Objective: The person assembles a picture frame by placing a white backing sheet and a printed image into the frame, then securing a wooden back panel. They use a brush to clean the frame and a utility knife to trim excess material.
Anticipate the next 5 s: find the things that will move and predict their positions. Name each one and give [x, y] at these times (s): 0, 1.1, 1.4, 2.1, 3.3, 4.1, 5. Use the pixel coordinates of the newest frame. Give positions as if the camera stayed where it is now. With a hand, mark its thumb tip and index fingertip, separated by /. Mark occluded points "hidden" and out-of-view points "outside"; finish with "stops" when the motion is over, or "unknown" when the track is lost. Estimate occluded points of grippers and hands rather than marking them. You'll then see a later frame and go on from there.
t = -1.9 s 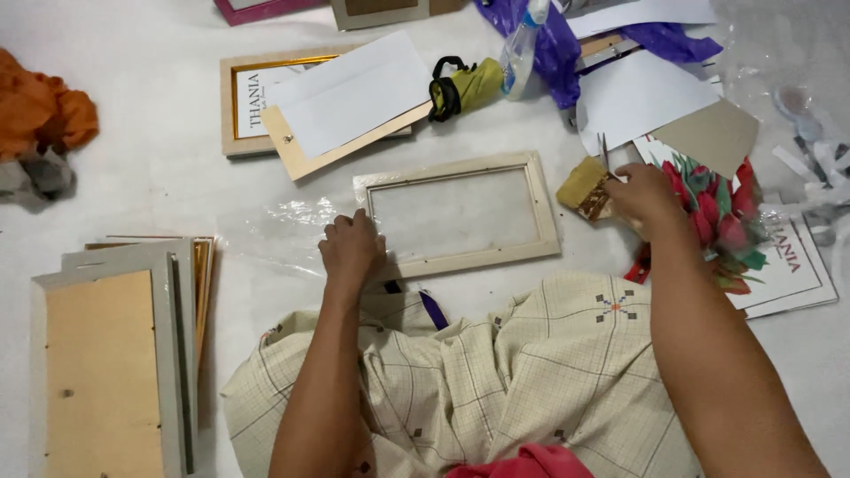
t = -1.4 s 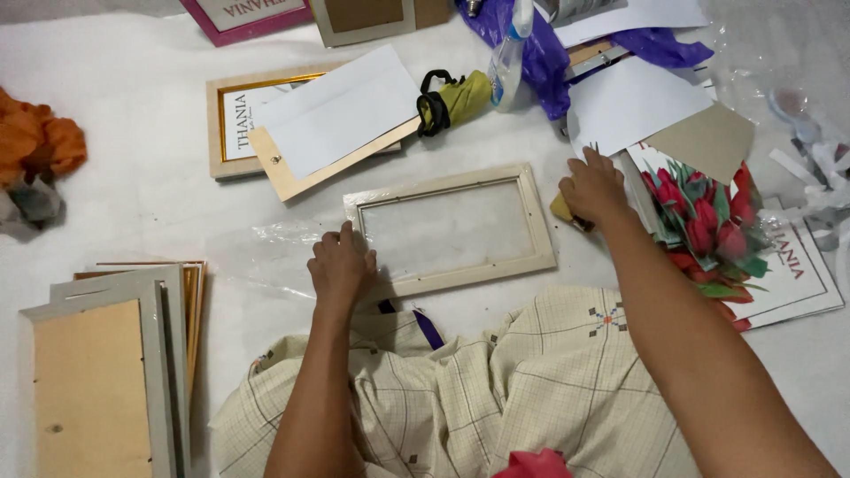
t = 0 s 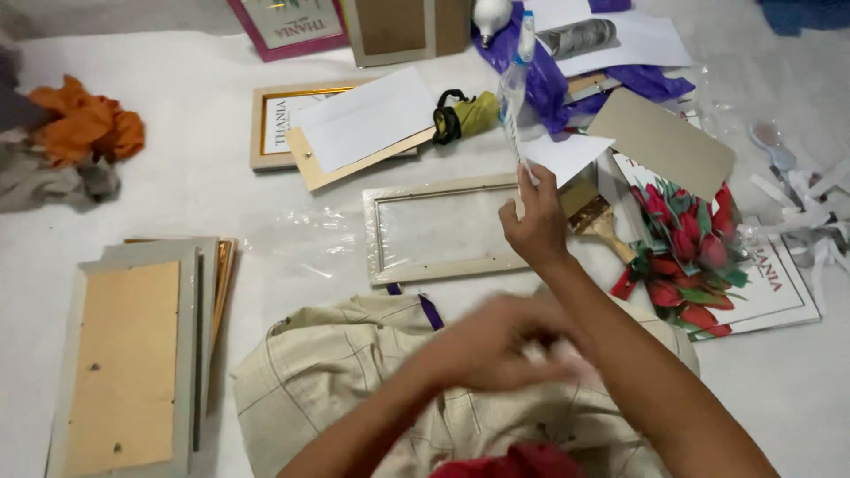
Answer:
white paper sheet: [551, 150] [500, 185] [441, 172] [466, 210] [466, 230] stops
left hand: [570, 376]/[583, 354] [449, 227]/[440, 238] [408, 207]/[409, 207] [402, 235]/[404, 223] [419, 263]/[405, 219] [434, 270]/[410, 215] [436, 269]/[422, 232]
right hand: [512, 203]/[521, 166] [457, 249]/[469, 206] [422, 276]/[417, 249] [533, 206]/[532, 200] [525, 243]/[553, 225] [525, 246]/[555, 226] [498, 255]/[509, 213]

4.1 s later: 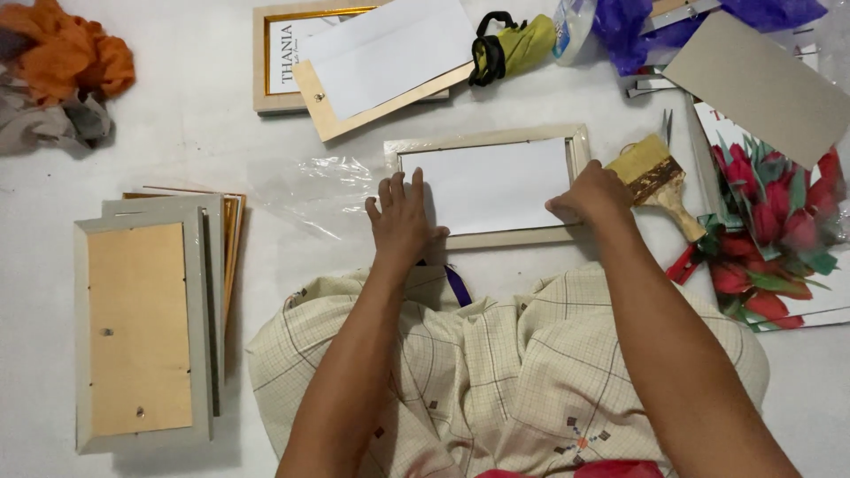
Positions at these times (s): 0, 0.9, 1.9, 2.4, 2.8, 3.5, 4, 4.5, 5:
clear plastic film: [316, 194] [316, 194] [300, 194] [313, 198] [446, 162] [481, 186] [489, 198] [484, 194] [480, 195]
left hand: [445, 235]/[416, 172] [448, 233]/[431, 190] [362, 188]/[294, 203] [338, 206]/[328, 220] [439, 189]/[441, 184] [497, 241]/[514, 211] [409, 189]/[381, 172] [397, 198]/[380, 194] [400, 203]/[388, 201]
right hand: [553, 206]/[591, 179] [520, 217]/[536, 165] [542, 192]/[570, 159] [564, 202]/[574, 170] [525, 188]/[548, 159] [539, 185]/[547, 179] [587, 205]/[592, 204] [565, 183]/[610, 177] [557, 190]/[591, 184]

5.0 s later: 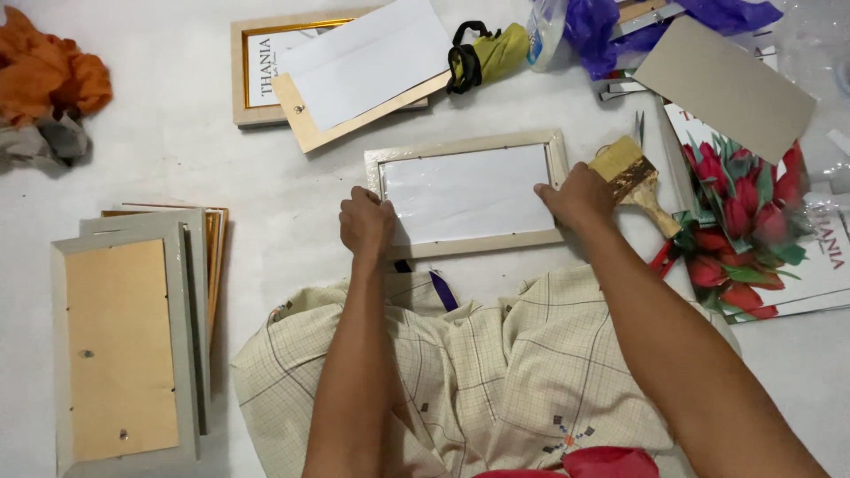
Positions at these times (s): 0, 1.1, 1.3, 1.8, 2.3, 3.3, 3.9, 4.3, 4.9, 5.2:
left hand: [387, 206]/[375, 205] [375, 212]/[363, 207] [374, 212]/[362, 207] [375, 212]/[362, 207] [376, 211]/[363, 209] [378, 214]/[366, 211] [381, 222]/[379, 196] [385, 217]/[376, 187] [337, 153]/[306, 165] [296, 138]/[292, 151]
right hand: [541, 188]/[574, 181] [572, 200]/[574, 197] [573, 202]/[574, 200] [565, 202]/[572, 200] [532, 204]/[554, 206] [534, 203]/[563, 194] [553, 204]/[561, 201] [520, 203]/[562, 173] [528, 199]/[561, 176] [528, 202]/[558, 176]

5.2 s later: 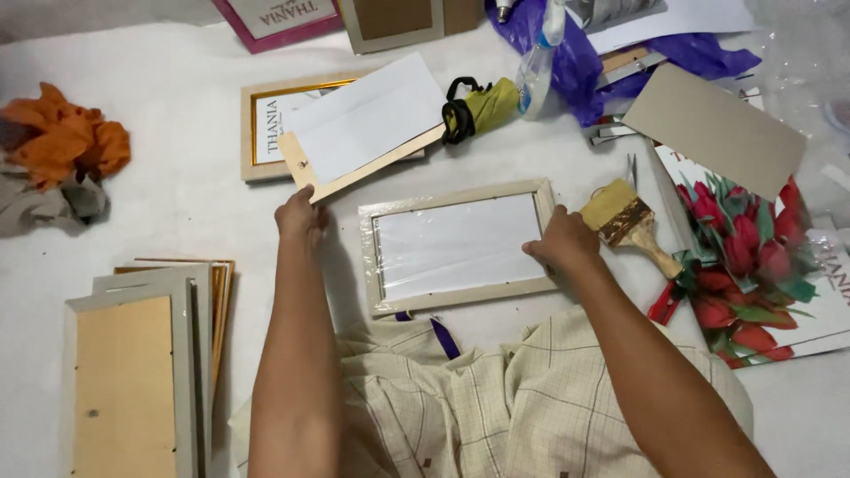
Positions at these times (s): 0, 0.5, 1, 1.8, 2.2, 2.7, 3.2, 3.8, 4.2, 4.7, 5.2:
wooden back panel: [359, 162] [264, 90] [206, 166] [359, 196] [421, 233] [403, 249] [402, 247] [408, 248] [415, 250] [418, 250] [422, 254]
white paper sheet: [365, 117] [339, 81] [418, 194] [554, 150] stops
left hand: [306, 190]/[303, 202] [209, 130]/[212, 135] [114, 256]/[128, 246] [253, 235]/[255, 237] [332, 255]/[333, 255] [334, 249]/[326, 264] [338, 249]/[324, 262] [360, 259]/[324, 261] [368, 261]/[328, 264] [369, 261]/[331, 265] [379, 268]/[339, 274]
right hand: [529, 245]/[557, 220] [530, 246]/[560, 219] [518, 247]/[554, 227] [541, 216]/[560, 195] [497, 242]/[510, 249] [486, 261]/[492, 245] [510, 246]/[519, 226] [527, 252]/[559, 226] [509, 246]/[559, 231] [518, 254]/[558, 229] [510, 249]/[557, 232]

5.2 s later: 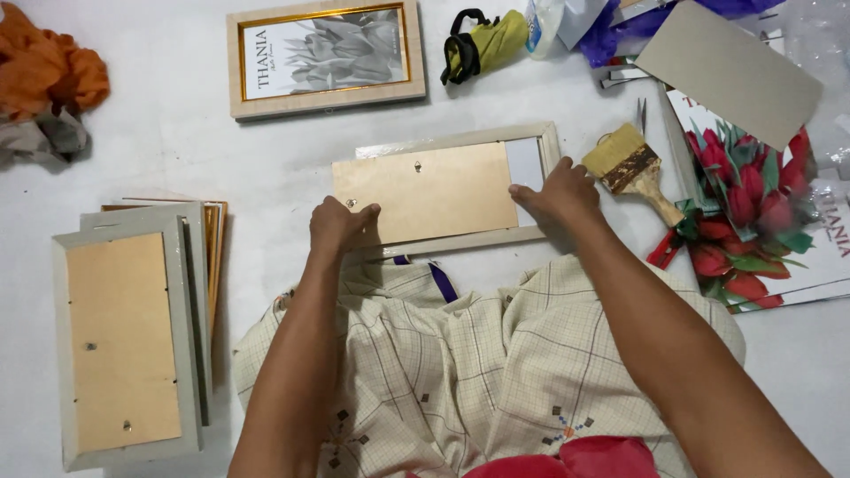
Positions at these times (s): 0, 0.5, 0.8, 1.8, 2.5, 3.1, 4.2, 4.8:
wooden back panel: [424, 194] [429, 196] [435, 195] [435, 195] [437, 195] [436, 196] [371, 138] [318, 108]
left hand: [380, 208]/[340, 215] [382, 209]/[342, 210] [370, 211]/[351, 219] [383, 218]/[352, 212] [390, 216]/[354, 209] [379, 213]/[349, 212] [293, 182]/[298, 188] [270, 182]/[281, 183]
right hand: [514, 187]/[563, 171] [507, 200]/[561, 175] [515, 201]/[563, 174] [532, 205]/[567, 170] [534, 206]/[565, 172] [533, 206]/[564, 172] [536, 205]/[572, 158] [506, 238]/[509, 230]

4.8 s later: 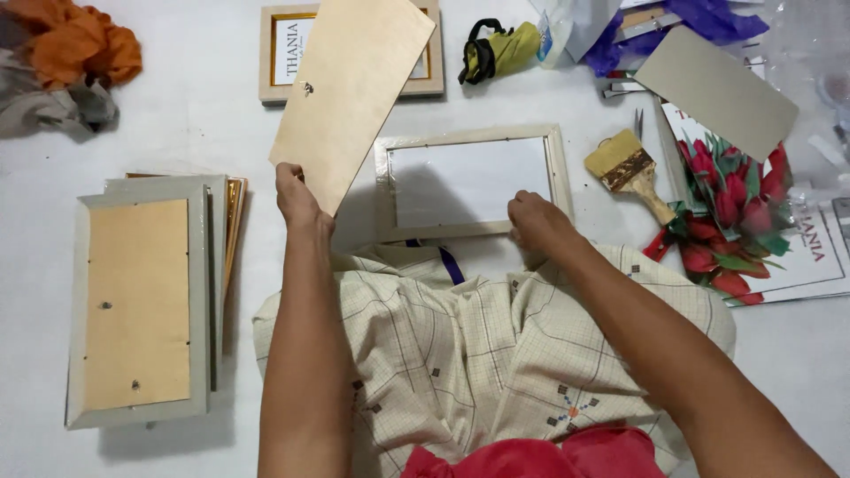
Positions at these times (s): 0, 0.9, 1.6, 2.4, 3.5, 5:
wooden back panel: [348, 90] [355, 84] [359, 80] [367, 84] [366, 86] [412, 90]
left hand: [296, 159]/[302, 163] [298, 153]/[306, 158] [297, 138]/[307, 142] [303, 136]/[313, 142] [299, 133]/[323, 134] [326, 134]/[333, 144]
right hand: [516, 231]/[520, 223] [500, 207]/[505, 179] [518, 153]/[519, 134] [519, 151]/[521, 144] [439, 152]/[442, 152] [381, 202]/[409, 195]

